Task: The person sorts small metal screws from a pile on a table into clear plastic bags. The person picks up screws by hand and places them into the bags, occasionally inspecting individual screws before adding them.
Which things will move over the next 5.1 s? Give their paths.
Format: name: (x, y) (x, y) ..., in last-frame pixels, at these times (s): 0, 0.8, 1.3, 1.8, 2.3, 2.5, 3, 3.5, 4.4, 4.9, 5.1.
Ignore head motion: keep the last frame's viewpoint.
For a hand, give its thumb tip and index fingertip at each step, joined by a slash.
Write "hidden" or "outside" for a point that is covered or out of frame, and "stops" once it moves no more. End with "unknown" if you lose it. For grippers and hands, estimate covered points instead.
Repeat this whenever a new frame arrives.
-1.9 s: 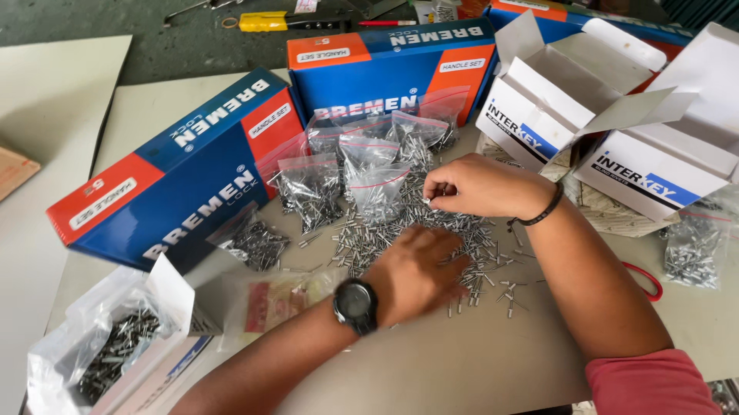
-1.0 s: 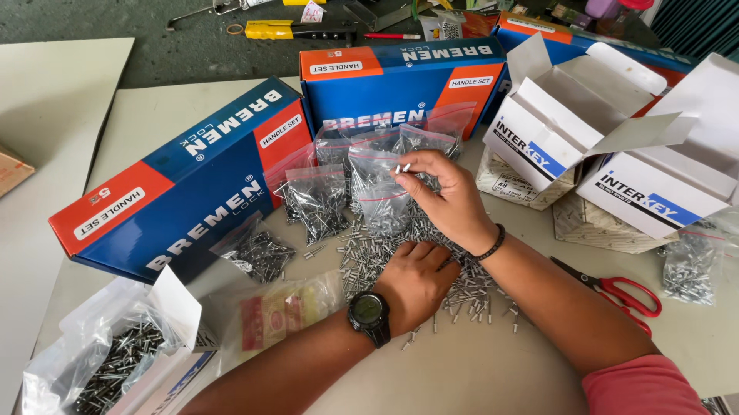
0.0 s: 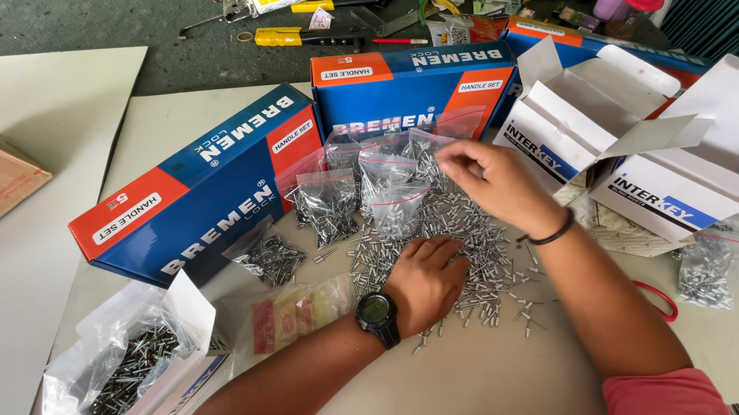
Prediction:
small bunch of silver rivets: hidden hidden hidden hidden (396, 188) (402, 191) hidden hidden hidden hidden (410, 173)
left hand: (465, 270)/(467, 263) (447, 234)/(451, 227) (441, 230)/(442, 215) (452, 240)/(448, 234) (382, 176)/(374, 177) (388, 178)/(381, 178) (418, 205)/(414, 206) (414, 212)/(415, 213) (412, 203)/(403, 207) (388, 182)/(393, 188) (394, 177)/(388, 194)
right hand: (448, 164)/(439, 154) (447, 210)/(447, 220) (442, 172)/(438, 164) (423, 177)/(419, 164) (435, 181)/(420, 168) (428, 188)/(418, 170) (437, 183)/(415, 165) (421, 197)/(409, 176) (437, 169)/(427, 166) (422, 181)/(409, 176) (426, 178)/(428, 157)

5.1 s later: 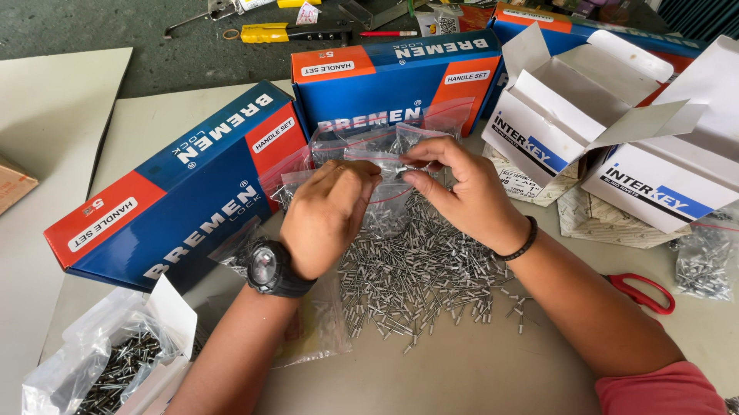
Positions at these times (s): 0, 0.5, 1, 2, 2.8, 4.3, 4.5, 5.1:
small clear zip bag of rivets: (387, 212) (387, 212) (387, 212) (395, 230) hidden (322, 318) (339, 300) (363, 277)
small bunch of silver rivets: (390, 171) (351, 189) hidden hidden hidden hidden hidden hidden
left hand: (373, 176)/(367, 193) (379, 178)/(370, 185) (363, 166)/(359, 173) (399, 209)/(405, 192) (318, 271)/(346, 257) (317, 299)/(311, 283) (333, 288)/(331, 268) (461, 346)/(477, 330)
right hand: (409, 175)/(409, 153) (410, 185)/(403, 173) (411, 172)/(392, 161) (455, 240)/(447, 211) (516, 284)/(523, 259) (504, 274)/(511, 254) (501, 279)/(506, 256) (479, 249)/(474, 227)

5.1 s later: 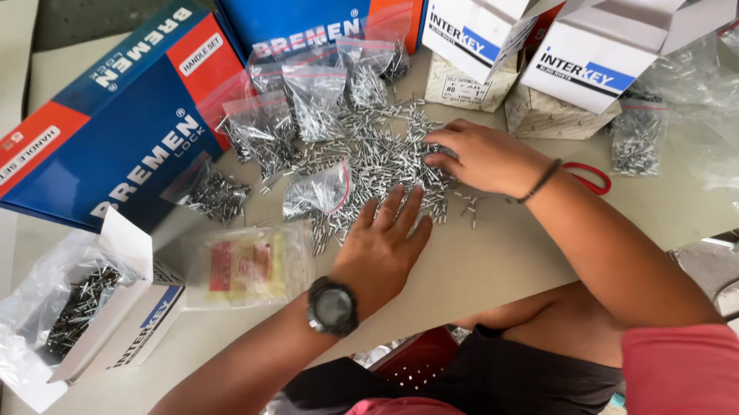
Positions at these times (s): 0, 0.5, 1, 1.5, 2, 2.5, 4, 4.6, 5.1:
small clear zip bag of rivets: (318, 191) (318, 191) (318, 191) (332, 188) (336, 199) (336, 197) stops
silver rivet: hidden hidden (406, 155) (399, 161) (401, 156) (359, 181) hidden hidden hidden
left hand: (413, 238)/(426, 221) (394, 202)/(397, 197) (405, 195)/(417, 178) (360, 217)/(336, 137) (357, 215)/(347, 166) (366, 226)/(346, 167) (356, 209)/(337, 170) stops
right hand: (427, 154)/(423, 137) (405, 172)/(394, 160) (403, 162)/(391, 142) (403, 163)/(395, 153) (400, 161)/(401, 148) (368, 193)/(362, 190) (388, 166)/(380, 158) (384, 168)/(380, 152) (454, 127)/(461, 111)

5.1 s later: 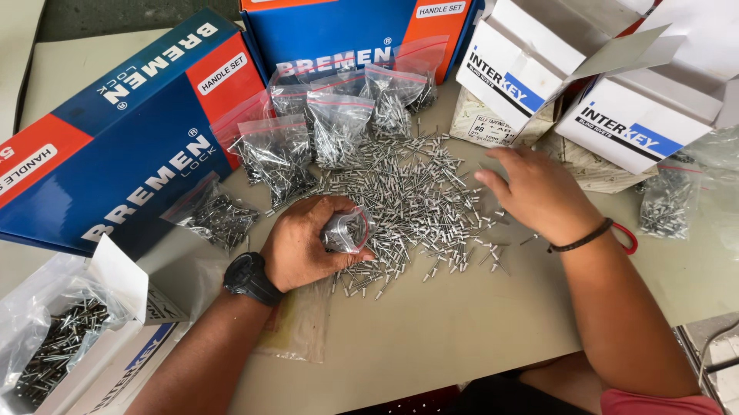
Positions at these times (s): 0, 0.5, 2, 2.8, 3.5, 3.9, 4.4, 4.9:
small clear zip bag of rivets: (345, 231) (340, 224) (333, 215) (327, 212) (330, 214) (332, 216) (330, 217) (302, 199)
silver rivet: hidden hidden hidden (362, 187) (357, 188) (353, 196) (351, 199) hidden
left hand: (371, 252)/(354, 206) (367, 249)/(348, 201) (360, 242)/(329, 171) (353, 232)/(315, 162) (357, 234)/(319, 161) (358, 234)/(320, 162) (359, 236)/(321, 162) (325, 206)/(270, 154)
right hand: (482, 170)/(490, 151) (410, 223)/(401, 211) (399, 167)/(400, 141) (369, 185)/(360, 178) (367, 180)/(353, 174) (369, 193)/(352, 182) (362, 200)/(347, 189) (407, 177)/(411, 144)

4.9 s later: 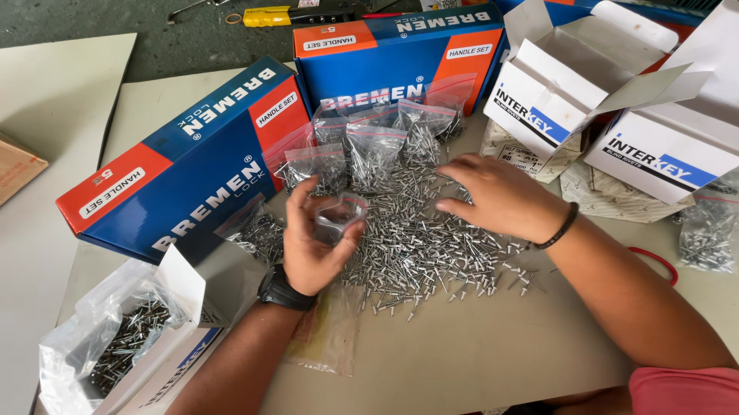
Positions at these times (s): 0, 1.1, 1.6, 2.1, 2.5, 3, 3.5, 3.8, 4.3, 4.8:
small clear zip bag of rivets: (338, 219) (371, 233) (365, 237) (367, 231) (369, 229) (366, 223) (376, 218) stops
silver rivet: hidden (401, 203) (386, 223) hidden hidden hidden hidden hidden hidden hidden
silver rivet: hidden hidden hidden hidden (403, 233) (398, 206) (402, 195) (420, 188) (395, 203) hidden
left hand: (359, 225)/(313, 178) (386, 249)/(379, 220) (385, 249)/(374, 221) (383, 243)/(371, 212) (380, 241)/(370, 209) (372, 237)/(364, 202) (391, 232)/(380, 198) (390, 245)/(378, 190) (389, 242)/(366, 176) (387, 245)/(369, 181)
right hand: (435, 201)/(439, 170) (407, 203)/(397, 195) (390, 227)/(383, 218) (406, 202)/(388, 191) (406, 230)/(401, 228) (401, 207)/(390, 199) (405, 198)/(395, 182) (416, 187)/(412, 179) (408, 206)/(393, 196) (411, 200)/(403, 183)

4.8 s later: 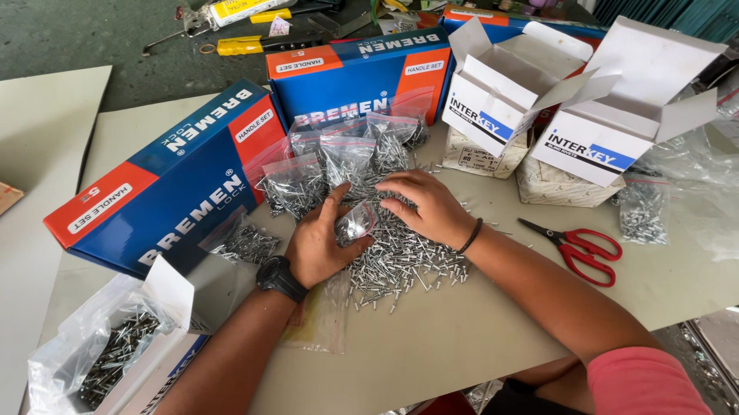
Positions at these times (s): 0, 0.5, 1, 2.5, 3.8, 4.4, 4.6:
small clear zip bag of rivets: (356, 222) (335, 216) (308, 201) (332, 214) (337, 216) stops
silver rivet: hidden hidden (386, 205) (336, 196) hidden hidden hidden
silver rivet: hidden hidden hidden hidden (388, 204) (340, 204) hidden
left hand: (366, 242)/(346, 185) (356, 226)/(324, 173) (337, 206)/(284, 158) (365, 224)/(346, 202) (366, 233)/(351, 216) (368, 235)/(354, 209) (366, 233)/(352, 209)
right hand: (385, 199)/(376, 183) (383, 226)/(378, 221) (386, 208)/(383, 200) (338, 198)/(330, 183) (389, 197)/(388, 204) (350, 198)/(344, 191) (371, 177)/(366, 173)

